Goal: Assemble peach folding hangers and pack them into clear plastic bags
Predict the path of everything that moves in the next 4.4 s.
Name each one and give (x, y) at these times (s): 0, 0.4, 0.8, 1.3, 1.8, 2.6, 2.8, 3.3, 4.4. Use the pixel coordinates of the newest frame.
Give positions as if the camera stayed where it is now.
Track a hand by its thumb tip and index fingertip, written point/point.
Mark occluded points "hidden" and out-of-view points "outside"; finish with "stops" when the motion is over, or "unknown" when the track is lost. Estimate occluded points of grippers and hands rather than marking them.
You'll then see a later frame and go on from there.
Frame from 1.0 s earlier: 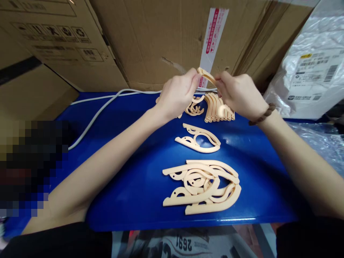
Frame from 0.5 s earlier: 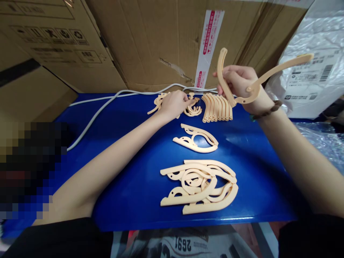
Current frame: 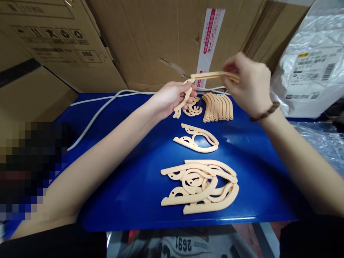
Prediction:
peach curved hanger arm: (216, 75) (210, 97) (235, 75) (225, 107) (225, 107) hidden hidden hidden hidden
peach hanger end piece: (185, 97) (195, 95) (166, 95) (160, 104) hidden hidden hidden hidden hidden
peach folding hanger: (199, 139) (199, 139) (199, 139) (199, 139) (199, 139) (207, 127) (218, 116) (274, 113) (192, 100)
peach hanger end piece: hidden hidden hidden hidden hidden hidden (193, 99) (171, 92) hidden
left hand: (191, 85)/(197, 90) (198, 96)/(201, 104) (168, 86)/(171, 93) (164, 97)/(157, 102) (189, 134)/(191, 123) (199, 98)/(203, 102) (199, 78)/(203, 88) (178, 89)/(174, 91) (197, 107)/(201, 99)
right hand: (221, 77)/(222, 75) (208, 93)/(207, 100) (225, 67)/(227, 75) (224, 108)/(219, 107) (225, 110)/(218, 107) (205, 107)/(204, 105) (214, 83)/(214, 82) (224, 79)/(220, 93) (214, 97)/(214, 92)

